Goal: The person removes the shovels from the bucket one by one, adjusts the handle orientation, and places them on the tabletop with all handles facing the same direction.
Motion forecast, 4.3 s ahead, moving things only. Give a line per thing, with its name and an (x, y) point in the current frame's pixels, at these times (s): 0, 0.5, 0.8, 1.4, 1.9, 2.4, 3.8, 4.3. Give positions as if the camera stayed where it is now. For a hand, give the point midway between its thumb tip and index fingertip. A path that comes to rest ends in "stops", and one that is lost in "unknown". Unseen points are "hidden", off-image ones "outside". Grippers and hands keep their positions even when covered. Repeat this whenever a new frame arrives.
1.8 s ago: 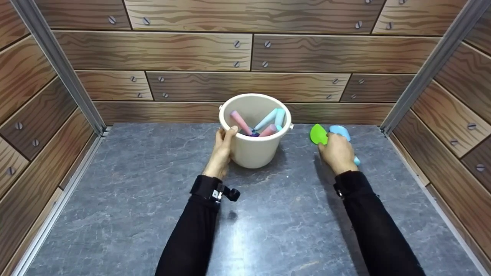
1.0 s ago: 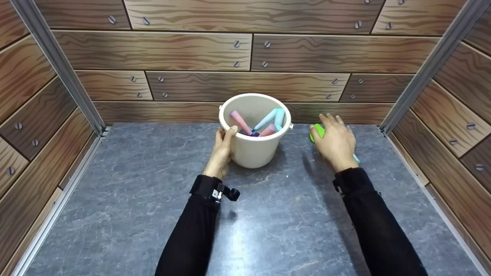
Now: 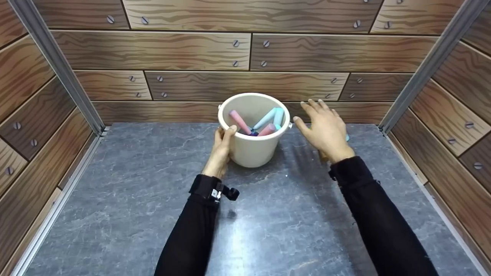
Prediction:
right hand: (304, 115) (293, 114) (285, 116) (272, 123) (262, 127) (261, 132) (267, 141) (266, 141)

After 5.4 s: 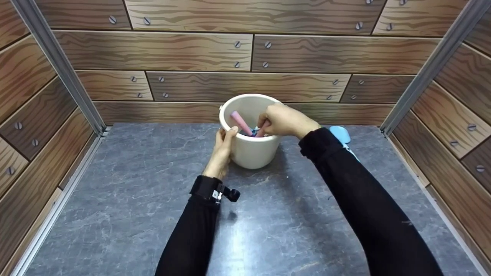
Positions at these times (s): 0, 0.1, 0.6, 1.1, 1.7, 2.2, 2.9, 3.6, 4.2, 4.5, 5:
purple shovel with pink handle: (261, 133) (261, 133) (262, 133) (263, 132) (264, 127) (268, 124) (274, 118) (280, 112) (284, 109) (286, 109) (293, 107)
right hand: (270, 133) (270, 133) (273, 131) (275, 129) (280, 124) (285, 121) (292, 117) (299, 114) (303, 114) (305, 115) (313, 113)

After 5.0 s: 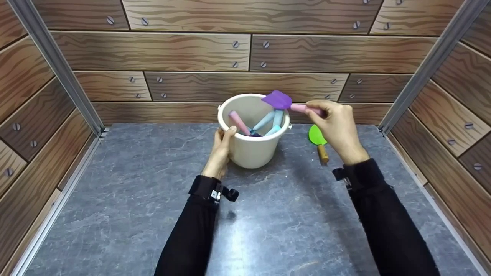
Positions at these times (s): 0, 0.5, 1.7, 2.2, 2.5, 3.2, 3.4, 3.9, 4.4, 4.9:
purple shovel with pink handle: (292, 107) (301, 106) (309, 118) (309, 125) (309, 130) (308, 138) (308, 139) (306, 142) (301, 144) (299, 143)
right hand: (312, 112) (320, 113) (325, 123) (323, 129) (322, 133) (321, 141) (321, 142) (315, 146) (309, 150) (306, 152)

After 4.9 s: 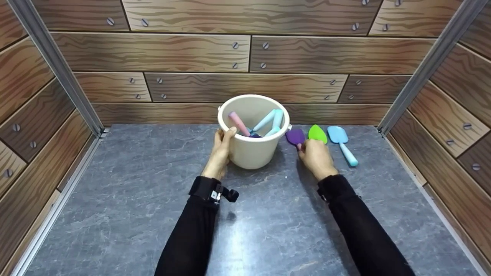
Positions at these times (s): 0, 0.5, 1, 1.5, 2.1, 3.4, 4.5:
right hand: (306, 152) (305, 151) (304, 152) (305, 144) (308, 131) (301, 116) (279, 117)

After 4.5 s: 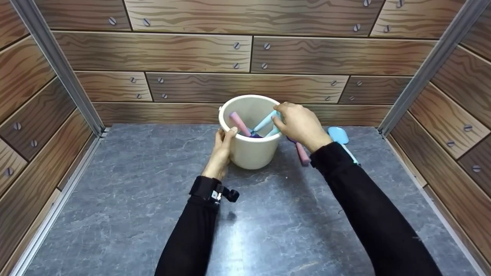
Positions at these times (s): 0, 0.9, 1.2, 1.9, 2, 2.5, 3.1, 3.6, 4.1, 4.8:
light blue pointed shovel: (276, 125) (274, 126) (272, 127) (268, 127) (268, 127) (269, 128) (271, 126) (271, 124) (275, 119) (285, 112)
right hand: (280, 117) (279, 122) (277, 122) (271, 124) (270, 124) (272, 122) (274, 115) (276, 108) (282, 101) (294, 90)

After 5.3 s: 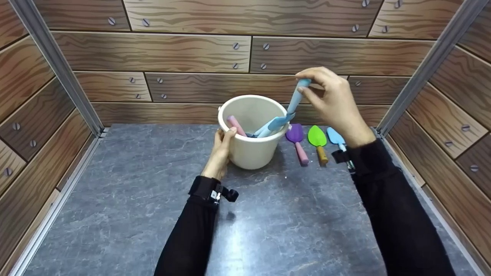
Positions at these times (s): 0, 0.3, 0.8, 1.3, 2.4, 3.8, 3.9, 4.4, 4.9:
light blue pointed shovel: (292, 110) (295, 106) (302, 108) (310, 112) (316, 139) (311, 167) (311, 168) (312, 175) (311, 179)
right hand: (303, 88) (309, 87) (318, 93) (330, 103) (331, 140) (319, 167) (319, 169) (315, 176) (318, 190)

